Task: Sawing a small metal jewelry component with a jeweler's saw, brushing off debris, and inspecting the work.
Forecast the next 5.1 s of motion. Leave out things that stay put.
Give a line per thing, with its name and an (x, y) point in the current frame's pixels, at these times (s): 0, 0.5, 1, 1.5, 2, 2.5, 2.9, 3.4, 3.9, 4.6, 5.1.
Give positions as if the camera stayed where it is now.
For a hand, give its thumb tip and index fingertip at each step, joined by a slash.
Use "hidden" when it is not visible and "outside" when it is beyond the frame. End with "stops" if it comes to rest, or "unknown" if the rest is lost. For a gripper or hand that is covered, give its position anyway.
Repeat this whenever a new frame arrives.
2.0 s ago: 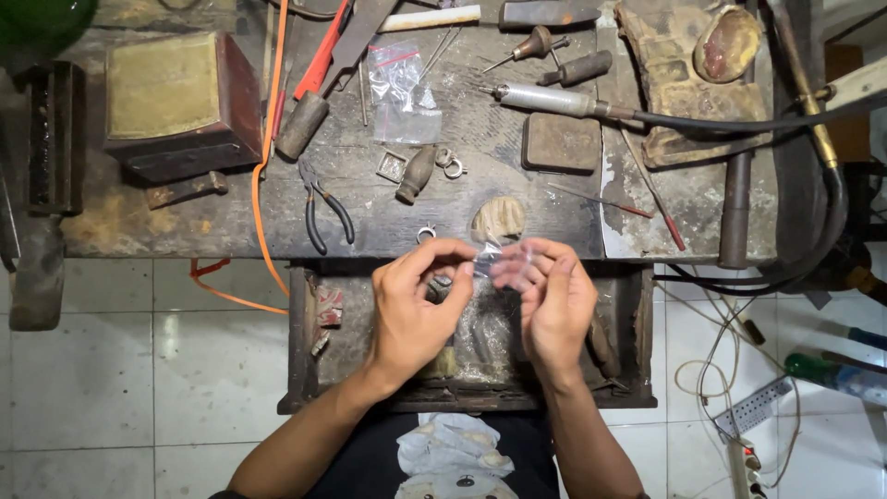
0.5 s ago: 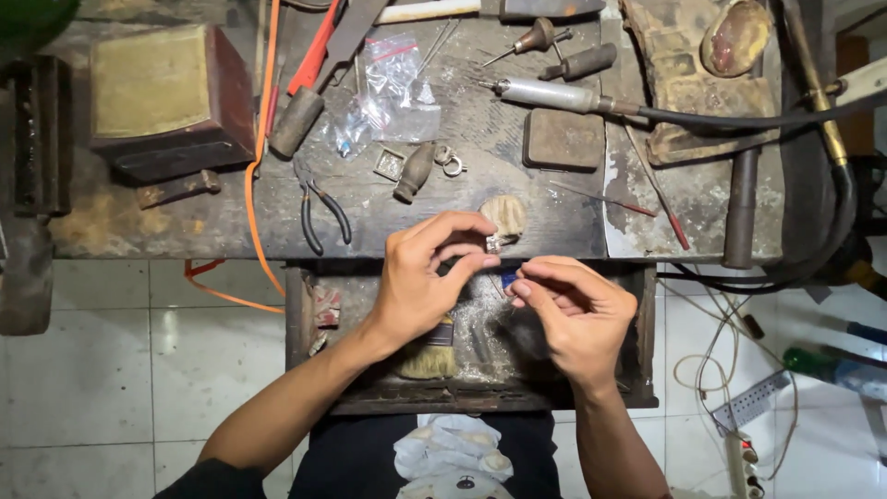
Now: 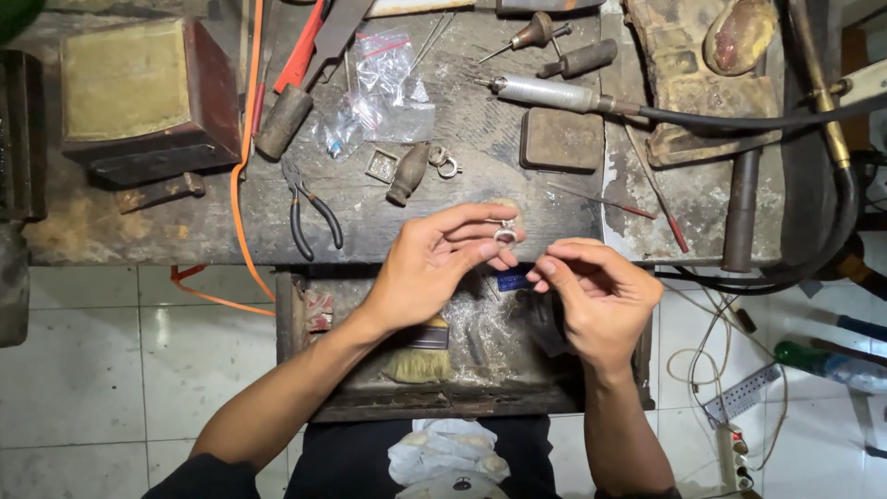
ornate silver ring: (506, 234) (502, 241) (505, 264) (500, 265) stops
left hand: (498, 245)/(513, 212) (499, 277)/(504, 209) (504, 265)/(516, 232) (499, 270)/(508, 235) (498, 267)/(508, 234) (500, 266)/(507, 233) (496, 266)/(505, 238) (496, 267)/(505, 240) (495, 268)/(503, 241) stops
right hand: (543, 258)/(554, 249) (560, 253)/(566, 236) (510, 270)/(520, 264) (509, 276)/(514, 263) (508, 273)/(515, 258) (502, 270)/(512, 254) stops

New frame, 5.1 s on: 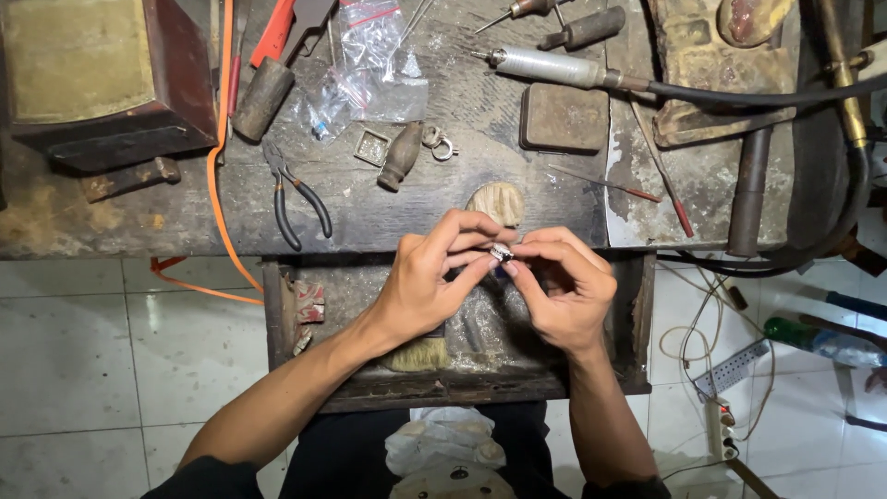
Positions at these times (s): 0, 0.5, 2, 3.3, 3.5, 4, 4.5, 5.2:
ornate silver ring: (500, 252) (508, 244) (511, 251) (540, 218) (548, 219) (557, 224) (550, 233) (529, 254)
small dark gemstone: hidden (514, 244) (511, 257) (548, 208) (556, 210) (563, 215) (558, 231) (530, 254)
left hand: (498, 259)/(499, 230) (496, 250)/(499, 220) (497, 253)/(519, 221) (522, 233)/(529, 192) (529, 235)/(536, 192) (537, 239)/(545, 198) (534, 247)/(545, 202) (525, 262)/(534, 241)
right hand: (507, 254)/(513, 249) (513, 244)/(519, 236) (504, 258)/(526, 242) (553, 226)/(563, 213) (560, 225)/(573, 215) (566, 236)/(583, 224) (557, 241)/(576, 230) (540, 255)/(549, 249)

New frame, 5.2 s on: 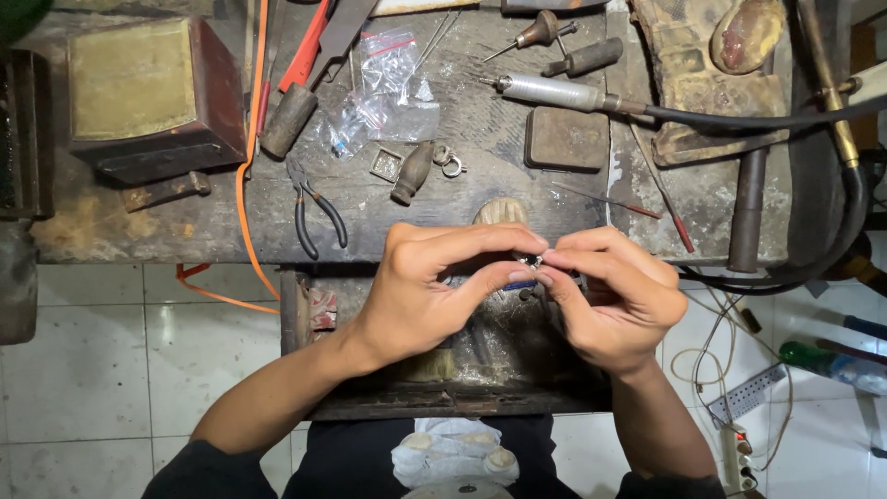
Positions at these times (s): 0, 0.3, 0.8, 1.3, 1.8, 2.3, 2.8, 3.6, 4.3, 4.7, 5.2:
ornate silver ring: (531, 261) (527, 262) (523, 266) (522, 268) (521, 270) (523, 264) (523, 262) (521, 263) (520, 261) (541, 254) (551, 250)
small dark gemstone: (532, 261) (528, 262) (526, 266) (526, 268) (524, 270) (527, 264) (527, 262) (526, 261) (524, 259) (548, 251) (554, 242)
left hand: (527, 267)/(535, 248) (523, 269)/(530, 253) (520, 274)/(528, 255) (522, 278)/(527, 256) (521, 280)/(525, 260) (525, 278)/(525, 253) (526, 274)/(527, 253) (524, 272)/(529, 255) (524, 275)/(522, 240) (537, 270)/(538, 231) (545, 262)/(545, 212)
right hand: (542, 263)/(550, 258) (540, 263)/(547, 257) (538, 268)/(544, 262) (537, 270)/(544, 260) (536, 272)/(543, 261) (541, 263)/(549, 256) (551, 257)/(544, 256) (556, 263)/(541, 260) (540, 263)/(543, 251) (560, 261)/(563, 247) (567, 263)/(580, 249)

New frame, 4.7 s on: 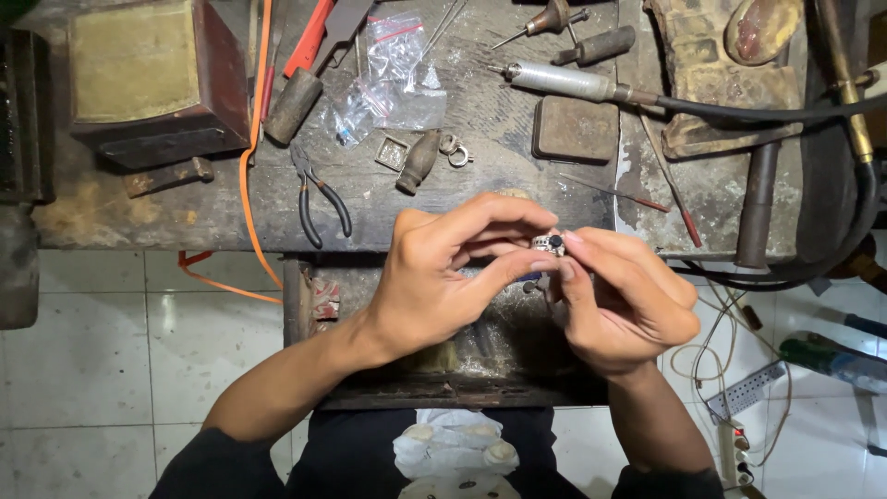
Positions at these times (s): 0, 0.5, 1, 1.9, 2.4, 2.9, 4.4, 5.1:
ornate silver ring: (549, 244) (560, 240) (560, 243) (558, 243) (556, 236) (557, 234) (545, 234) (445, 223)
small dark gemstone: (556, 241) (563, 231) (564, 236) (563, 236) (560, 230) (561, 228) (550, 230) (444, 220)
left hand: (546, 260)/(547, 221) (555, 252)/(555, 200) (555, 252)/(556, 209) (552, 250)/(553, 209) (551, 248)/(550, 203) (553, 245)/(552, 201) (539, 245)/(540, 206) (447, 238)/(441, 211)
right hand: (567, 251)/(570, 237) (576, 254)/(589, 239) (576, 260)/(592, 244) (572, 260)/(587, 245) (571, 252)/(582, 238) (573, 250)/(584, 236) (560, 250)/(571, 235) (603, 124)/(609, 110)

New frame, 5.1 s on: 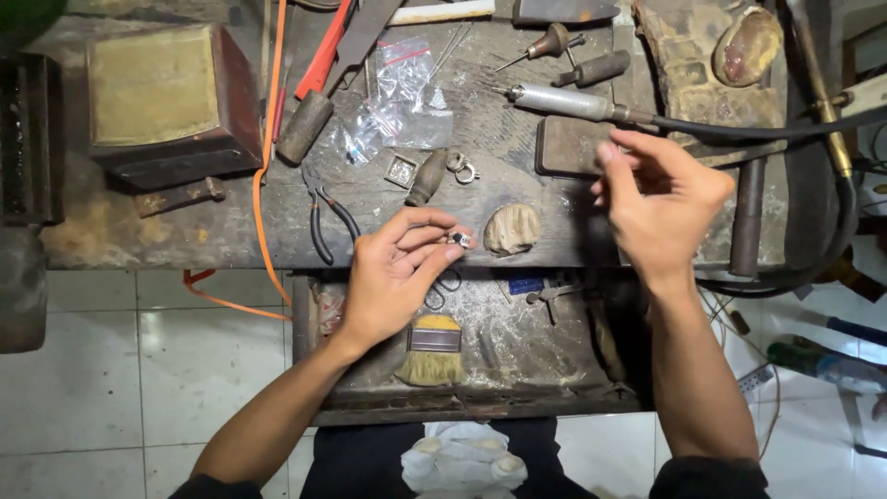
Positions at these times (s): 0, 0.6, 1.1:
wooden ring clamp with wing screw: (599, 330) (597, 328) (642, 374)
right hand: (607, 144)/(613, 132) (589, 329)/(611, 302) (652, 386)/(655, 361)

